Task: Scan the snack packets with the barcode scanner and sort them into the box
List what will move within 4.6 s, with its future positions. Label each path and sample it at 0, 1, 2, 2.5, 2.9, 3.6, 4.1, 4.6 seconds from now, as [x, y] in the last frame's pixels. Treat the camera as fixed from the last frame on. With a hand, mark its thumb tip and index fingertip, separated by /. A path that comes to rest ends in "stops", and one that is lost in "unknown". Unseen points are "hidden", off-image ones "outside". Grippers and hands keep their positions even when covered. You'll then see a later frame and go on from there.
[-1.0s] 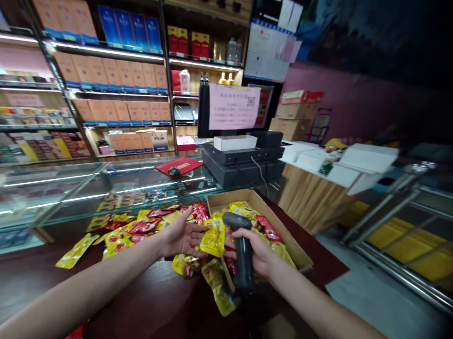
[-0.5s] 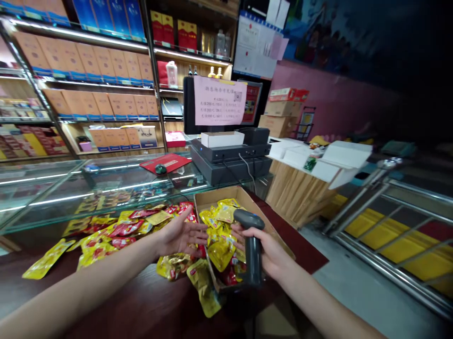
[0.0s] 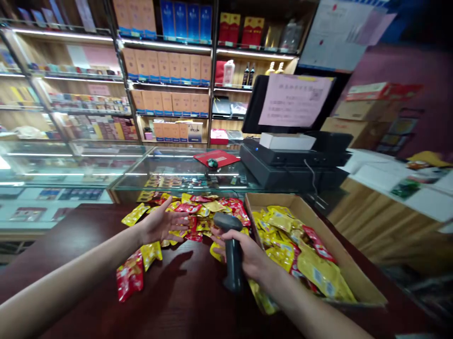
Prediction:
dark gray barcode scanner: [232, 245] [198, 252] [236, 270] [237, 269] [285, 268] [348, 269] [264, 272] [245, 298]
yellow snack packet: hidden [181, 238] [220, 226] [219, 231] [240, 244] [291, 243] stops
gold foil snack packet: hidden hidden hidden hidden hidden hidden [231, 257] [217, 263]
left hand: [173, 198]/[189, 215] [177, 227]/[182, 231] [223, 223]/[216, 221] [222, 225]/[215, 222] [244, 240]/[245, 243] [280, 213]/[281, 223] [221, 227]/[224, 231] [227, 269]/[220, 255]
right hand: [222, 237]/[219, 231] [187, 261]/[187, 252] [223, 272]/[229, 274] [224, 273]/[227, 276] [271, 258]/[267, 251] [333, 254]/[323, 245] [252, 261]/[250, 254] [238, 278]/[239, 272]

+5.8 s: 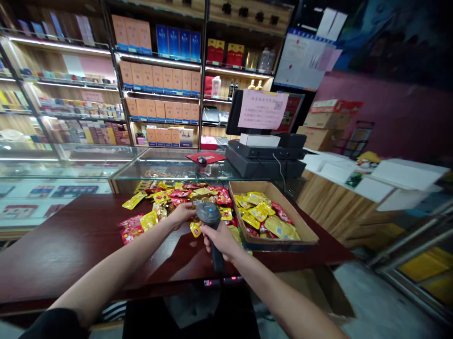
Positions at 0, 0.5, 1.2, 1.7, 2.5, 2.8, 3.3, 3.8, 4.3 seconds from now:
dark gray barcode scanner: [212, 227] [221, 219] [244, 203] [285, 203] [225, 234] [220, 230] [217, 228] [212, 231] [208, 231]
gold foil snack packet: [197, 209] [200, 212] [218, 200] [250, 208] stops
yellow snack packet: hidden hidden [199, 226] [199, 226] [199, 226] [203, 220] [198, 223] [199, 200] [201, 200]
left hand: [203, 214]/[204, 210] [201, 213]/[202, 213] [209, 173]/[224, 193] [247, 174]/[250, 193] [197, 221]/[199, 212] [203, 231]/[204, 216] [201, 220]/[203, 220] [201, 201]/[198, 200] [203, 201]/[198, 201]
right hand: [200, 227]/[203, 233] [213, 216]/[212, 212] [237, 196]/[235, 194] [279, 196]/[278, 195] [219, 228]/[220, 224] [214, 224]/[216, 220] [209, 228]/[208, 219] [203, 231]/[204, 238] [198, 231]/[201, 238]

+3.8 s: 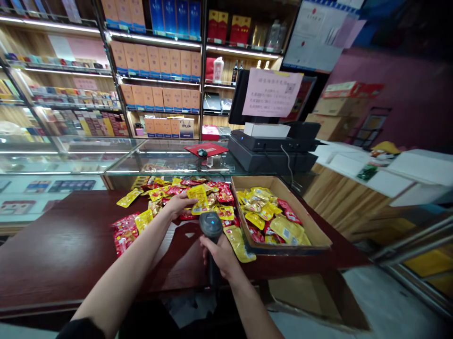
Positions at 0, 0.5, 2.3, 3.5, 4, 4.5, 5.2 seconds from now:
dark gray barcode scanner: [212, 236] [206, 236] hidden [213, 247] [204, 253] [207, 251] [257, 213]
yellow snack packet: [198, 199] [200, 198] [282, 207] stops
pale yellow snack packet: hidden hidden hidden [200, 218] [191, 208] [193, 209] [224, 208]
left hand: [200, 201]/[197, 199] [201, 201]/[197, 200] [227, 185]/[240, 203] [202, 222]/[202, 221] [190, 209]/[190, 205] [193, 211]/[194, 205] [220, 183]/[228, 196]

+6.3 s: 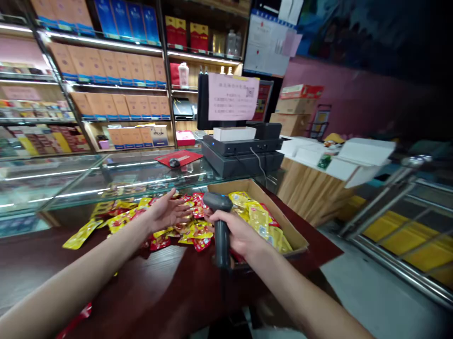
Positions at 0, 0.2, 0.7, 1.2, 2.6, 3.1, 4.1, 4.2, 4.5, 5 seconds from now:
dark gray barcode scanner: [221, 224] [194, 231] [183, 240] [195, 270] [185, 284] [209, 268] [274, 204] [273, 208] [257, 219] [195, 241]
gold foil snack packet: hidden hidden [173, 234] [180, 252] [166, 235] [184, 260] [238, 215] stops
left hand: [178, 189]/[190, 201] [157, 207]/[169, 216] [163, 226]/[172, 225] [180, 255]/[174, 238] [160, 237]/[155, 231] [176, 247]/[176, 240] [227, 175]/[234, 186] [223, 175]/[231, 186] [203, 182]/[214, 192] [136, 218]/[151, 221]
right hand: [211, 218]/[209, 213] [186, 226]/[186, 223] [174, 236]/[176, 233] [186, 265]/[189, 259] [171, 294]/[173, 294] [196, 262]/[196, 252] [263, 198]/[261, 195] [261, 199]/[259, 196] [246, 210]/[242, 208] [184, 234]/[185, 234]

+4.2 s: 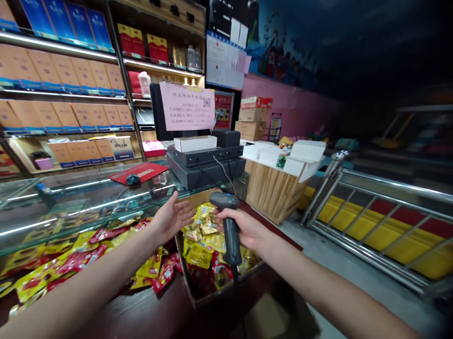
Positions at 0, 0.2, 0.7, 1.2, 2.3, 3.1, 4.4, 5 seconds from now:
dark gray barcode scanner: [229, 223] [212, 241] [138, 289] [122, 281] [114, 327] [114, 338] [234, 240] [236, 211]
yellow snack packet: hidden hidden hidden [107, 274] [98, 320] [112, 282] [205, 236] [208, 227]
left hand: [177, 191]/[191, 201] [152, 204]/[170, 212] [48, 275]/[80, 270] [87, 277]/[98, 268] [80, 328]/[94, 323] [103, 297]/[113, 277] [193, 207]/[205, 225] [187, 186]/[197, 200]
right hand: [217, 215]/[215, 211] [200, 233]/[196, 230] [122, 283]/[124, 282] [113, 273]/[115, 271] outside/[97, 323] outside [220, 233]/[219, 230] [225, 205]/[222, 202]

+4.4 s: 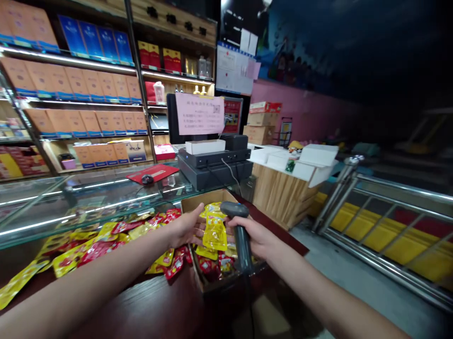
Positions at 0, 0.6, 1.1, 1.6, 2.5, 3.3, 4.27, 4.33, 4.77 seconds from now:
dark gray barcode scanner: [240, 231] [242, 208] [164, 239] [135, 265] [142, 318] [133, 317] [182, 248] [188, 240] [215, 200]
gold foil snack packet: hidden hidden hidden [119, 265] [125, 287] [122, 254] [154, 249] [161, 236] [197, 205]
left hand: [205, 201]/[215, 219] [199, 184]/[207, 198] [106, 213]/[126, 225] [106, 270]/[113, 259] [120, 280]/[125, 279] [122, 253]/[127, 246] [150, 233]/[154, 238] [153, 221]/[161, 229] [175, 180]/[194, 194]
right hand: [228, 225]/[227, 222] [233, 202]/[230, 199] [153, 234]/[150, 232] [126, 260]/[126, 256] [122, 332]/[130, 308] [111, 335]/outside [170, 245]/[168, 238] [177, 234]/[174, 228] [206, 194]/[204, 192]

